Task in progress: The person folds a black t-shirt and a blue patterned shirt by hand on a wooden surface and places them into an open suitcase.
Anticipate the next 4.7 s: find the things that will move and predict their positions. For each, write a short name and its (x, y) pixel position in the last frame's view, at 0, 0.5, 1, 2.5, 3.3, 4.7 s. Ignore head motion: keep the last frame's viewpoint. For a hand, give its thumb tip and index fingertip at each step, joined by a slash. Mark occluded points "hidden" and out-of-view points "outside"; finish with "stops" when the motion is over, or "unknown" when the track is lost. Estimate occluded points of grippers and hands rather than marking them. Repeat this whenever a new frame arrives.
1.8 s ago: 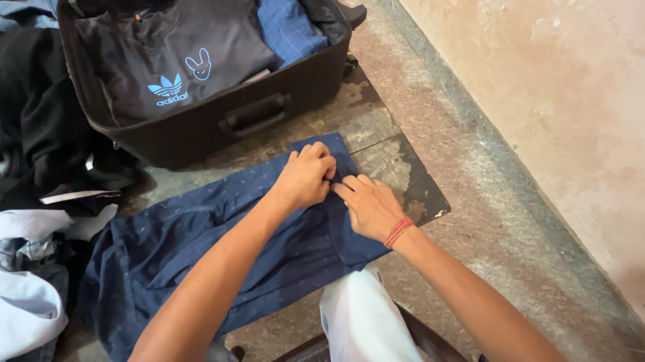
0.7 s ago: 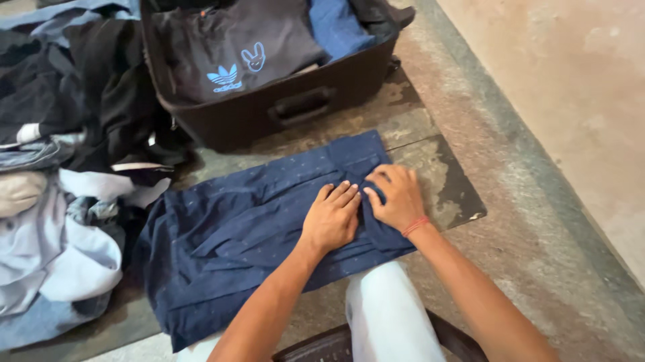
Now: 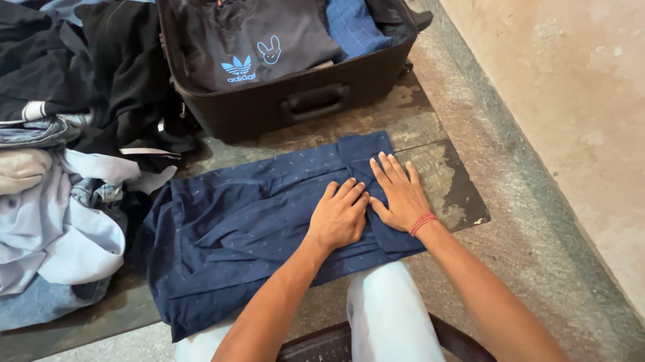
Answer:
navy blue patterned shirt: (277, 226) (274, 223) (273, 225) (281, 221) (281, 221) (295, 219)
left hand: (362, 214)/(366, 193) (310, 211)/(291, 172) (275, 218)/(240, 187) (273, 220)/(241, 187) stops
right hand: (373, 201)/(374, 160) (369, 198)/(372, 159) (372, 195)/(368, 162) (266, 235)/(270, 200) (268, 235)/(272, 200) (365, 205)/(383, 172)

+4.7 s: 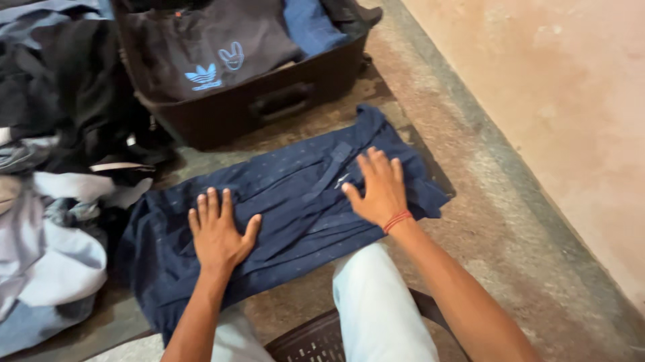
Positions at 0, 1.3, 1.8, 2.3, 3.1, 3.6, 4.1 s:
navy blue patterned shirt: (277, 213) (250, 205) (280, 203) (272, 207) (242, 224) (244, 227) (249, 225)
left hand: (259, 217)/(225, 190) (371, 122)/(374, 114) (333, 119)/(343, 116) (335, 149)/(333, 131) (335, 177)/(335, 170) (345, 187)/(344, 184) (325, 209)/(326, 192)
right hand: (343, 193)/(356, 159) (414, 197)/(419, 195) (403, 209)/(404, 196) (373, 192)/(376, 181) (361, 185)/(363, 182) (375, 186)/(378, 180) (354, 212)/(353, 181)

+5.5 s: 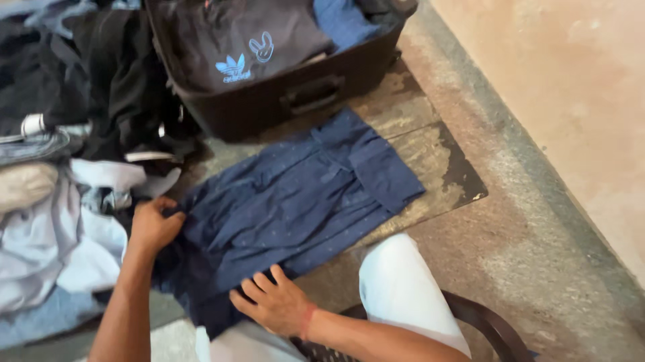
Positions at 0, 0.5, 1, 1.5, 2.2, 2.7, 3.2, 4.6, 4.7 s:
navy blue patterned shirt: (277, 211) (286, 204) (347, 174) (350, 188) (274, 205) (283, 202) stops
left hand: (182, 218)/(171, 208) (215, 184)/(218, 157) (346, 116)/(333, 106) (342, 149)/(315, 134) (251, 202)/(216, 173) (266, 202)/(224, 175) (288, 201)/(263, 172) (298, 207)/(262, 171) (298, 207)/(261, 171)
right hand: (254, 312)/(235, 294) (296, 260)/(279, 249) (414, 175)/(433, 175) (405, 164)/(420, 159) (278, 192)/(294, 147) (280, 204)/(299, 157) (287, 200)/(302, 154) (294, 231)/(299, 173) (294, 230)/(298, 173)

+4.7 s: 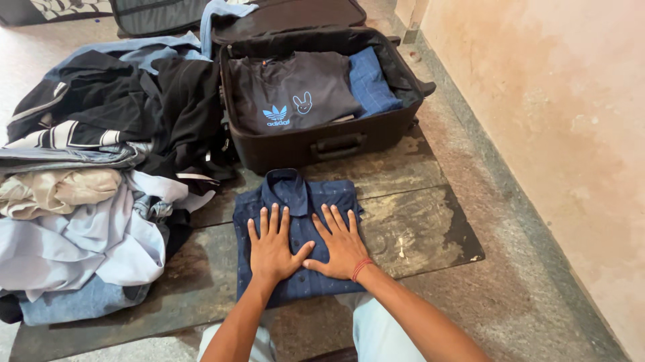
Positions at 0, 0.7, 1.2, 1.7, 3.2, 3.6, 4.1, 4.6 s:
navy blue patterned shirt: (298, 239) (298, 239) (298, 239) (302, 241) (303, 98) (295, 103) (283, 102) (290, 96)
left hand: (312, 244)/(284, 208) (311, 244)/(283, 210) (302, 238)/(276, 212) (264, 246)/(239, 242) (242, 74)/(239, 74) (262, 129)/(255, 107) (289, 137)/(267, 136) (288, 155)/(271, 149)
right hand: (306, 265)/(316, 214) (306, 265)/(316, 215) (308, 263)/(319, 216) (347, 223)/(365, 205) (332, 73)/(336, 71) (326, 111)/(337, 84) (301, 162)/(291, 124) (308, 154)/(300, 115)

